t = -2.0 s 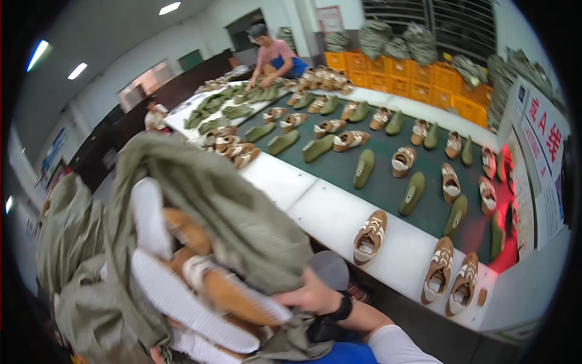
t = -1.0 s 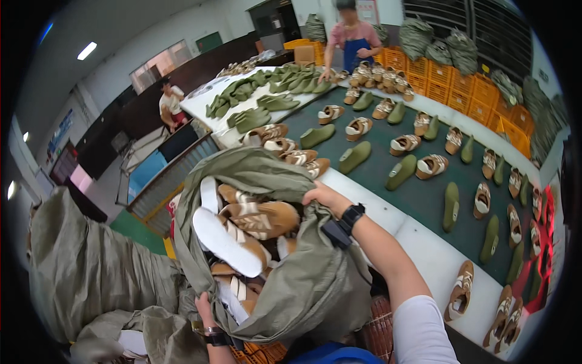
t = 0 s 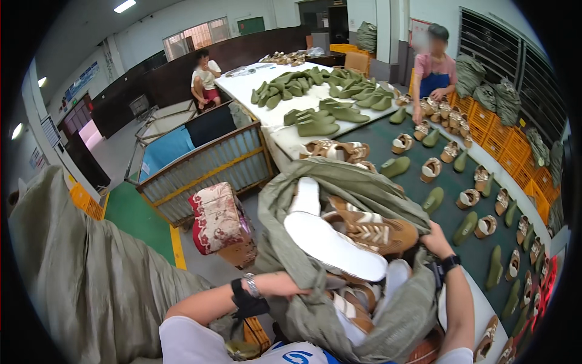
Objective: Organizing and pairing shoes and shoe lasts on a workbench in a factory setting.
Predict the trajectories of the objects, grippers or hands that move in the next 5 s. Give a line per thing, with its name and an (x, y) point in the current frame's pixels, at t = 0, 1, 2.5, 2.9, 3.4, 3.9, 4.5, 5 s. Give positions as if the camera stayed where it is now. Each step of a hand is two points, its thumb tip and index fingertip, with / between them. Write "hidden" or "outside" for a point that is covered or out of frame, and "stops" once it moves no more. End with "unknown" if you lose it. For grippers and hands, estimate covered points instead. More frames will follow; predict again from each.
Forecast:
gray-green woven sack of shoes: (350, 259) (351, 250) (333, 236) stops
brown and white sneaker: hidden (310, 138) (321, 140) (348, 106) (376, 125) (364, 116) stops
brown and white sneaker: hidden hidden (327, 212) (327, 212) (327, 212) (327, 212) (310, 203) (289, 110)
green plastic shoe last: (318, 129) (318, 129) (318, 129) (316, 128) (318, 127) (311, 120) stops
left hand: (310, 292)/(318, 281) (285, 187)/(295, 178) (315, 136)/(323, 132) (308, 141)/(315, 135) (305, 137)/(313, 134) (310, 129)/(321, 127) (299, 150)/(305, 150) (305, 125)/(312, 149)
right hand: (418, 238)/(416, 223) (313, 315)/(330, 293) (297, 151)/(304, 151) (335, 115)/(339, 115) (366, 133)/(370, 131) (314, 184)/(321, 187) (291, 224)/(293, 237) (322, 159)/(329, 166)

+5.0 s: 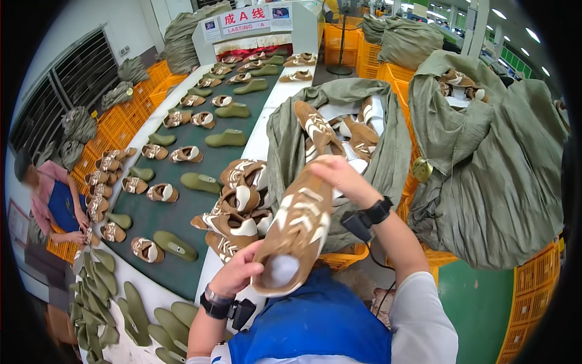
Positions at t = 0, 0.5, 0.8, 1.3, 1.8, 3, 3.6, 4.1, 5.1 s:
brown and white sneaker: (296, 232) (218, 292) (226, 298) stops
brown and white sneaker: (330, 189) (331, 188) (328, 174) (199, 260) (214, 277) (202, 276) stops
brown and white sneaker: (318, 130) (318, 130) (318, 130) (318, 130) (318, 130) (259, 261) (219, 265) (222, 259) (210, 259)
brown and white sneaker: hidden hidden hidden hidden hidden (345, 135) (345, 135) (343, 134) (180, 295)
left hand: (250, 265)/(272, 243) (227, 300)/(231, 302) (216, 299)/(215, 306) (189, 270)/(216, 255) (214, 285)/(200, 279) (233, 296)/(238, 281) (209, 282)/(202, 271) (213, 288)/(199, 272) (170, 296)/(171, 289)
right hand: (310, 167)/(304, 170) (314, 231)/(294, 209) (315, 205)/(300, 185) (259, 285)/(242, 286) (315, 195)/(322, 183) (281, 198)/(276, 192) (331, 178)/(333, 164) (349, 141)/(356, 123) (216, 323)/(192, 326)

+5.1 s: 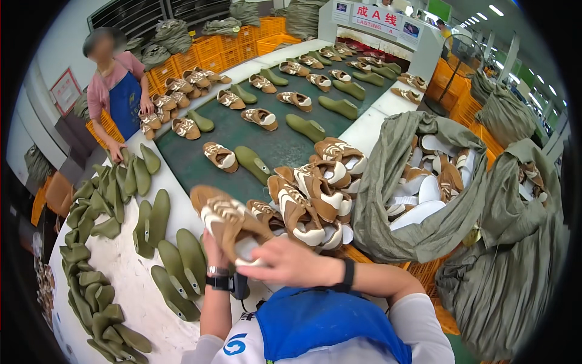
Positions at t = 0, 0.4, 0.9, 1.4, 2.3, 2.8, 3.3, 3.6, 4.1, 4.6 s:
brown and white sneaker: (232, 227) (243, 239) stops
brown and white sneaker: (418, 216) (418, 216) (414, 222) (413, 174) (224, 223) (294, 180) (318, 163) (230, 156) (188, 180) (177, 183)
green plastic shoe last: (216, 254) (216, 254) (216, 254) (216, 254) (216, 254) (210, 235) (221, 197) (233, 188) stops
left hand: (214, 224)/(218, 217) (238, 256)/(228, 244) (232, 254)/(223, 233) (356, 221)/(376, 188) (228, 258)/(228, 246) (215, 243)/(206, 232) (232, 205)/(222, 196) (193, 231)/(187, 217) (216, 294)/(199, 280) (212, 290)/(192, 277)
right hand: (268, 270)/(246, 263) (273, 262)/(265, 256) (425, 218)/(434, 207) (465, 180)/(463, 167) (253, 271)/(247, 253) (323, 222)/(320, 212) (340, 221)/(344, 207) (272, 196)/(270, 181) (205, 183)/(203, 176) (201, 194)/(191, 189)

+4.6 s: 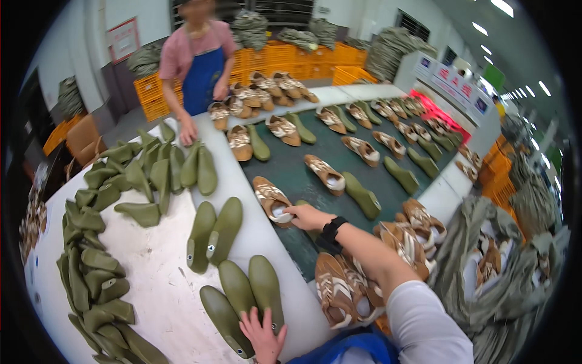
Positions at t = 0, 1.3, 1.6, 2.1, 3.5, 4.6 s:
brown and white sneaker: (274, 201) (291, 189) stops
brown and white sneaker: hidden (476, 261) (437, 258) (429, 267) (419, 284) (419, 284)
left hand: (283, 327)/(266, 311) (456, 290)/(446, 261) (379, 265)/(405, 257) (413, 296)/(406, 272) (426, 313)/(430, 300) (450, 307)/(455, 295)
right hand: (298, 222)/(285, 211) (499, 249)/(492, 243) (472, 255)/(463, 243) (469, 237)/(459, 225) (447, 288)/(449, 280) (464, 287)/(468, 279)

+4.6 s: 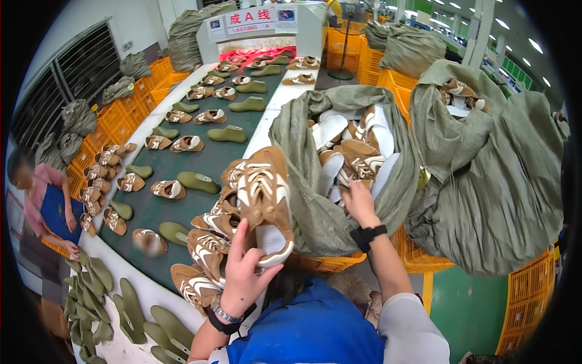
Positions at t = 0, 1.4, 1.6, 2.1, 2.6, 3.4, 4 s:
brown and white sneaker: (266, 205) (226, 232) (230, 231) (223, 231) (221, 226) (219, 245) (245, 231)
brown and white sneaker: hidden (373, 130) (332, 172) (339, 162) (339, 162) (339, 162) hidden
brown and white sneaker: (376, 132) (376, 132) (376, 132) (370, 134) (360, 135) (300, 175) (300, 175)
brown and white sneaker: hidden hidden hidden hidden hidden (359, 139) (359, 123)
left hand: (277, 268)/(263, 258) (242, 289)/(223, 281) (244, 285)/(227, 282) (243, 287)/(223, 282) (218, 280)/(196, 271) (223, 294)/(204, 281) (245, 284)/(230, 262)
right hand: (340, 201)/(341, 189) (390, 115)/(387, 116) (338, 157)/(338, 161) (382, 137)/(387, 139) (398, 101)/(386, 107) (383, 146)/(386, 139) (387, 161)/(387, 165)

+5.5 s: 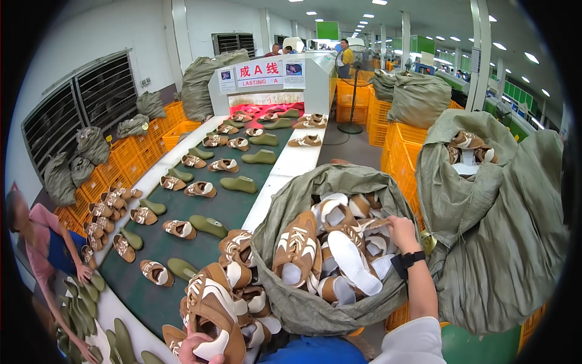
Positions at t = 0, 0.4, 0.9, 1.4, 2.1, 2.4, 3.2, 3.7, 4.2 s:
brown and white sneaker: (215, 314) (207, 326) (243, 346) (232, 346) (135, 344) (124, 350) outside (143, 361) (90, 307)
brown and white sneaker: (375, 228) (366, 180) (244, 275) (217, 280) (139, 327) (128, 329) (134, 344) (143, 340) (150, 344)
left hand: (220, 354)/(206, 339) (190, 346)/(183, 335) (171, 306)/(194, 291) (164, 310)/(179, 297) outside outside outside outside/(125, 362) (137, 347)/(126, 333)
right hand: (391, 227)/(390, 219) (404, 201)/(404, 190) (295, 240)/(284, 230) (272, 241)/(253, 234) outside outside/(161, 355) outside outside/(172, 362) outside/(173, 363)

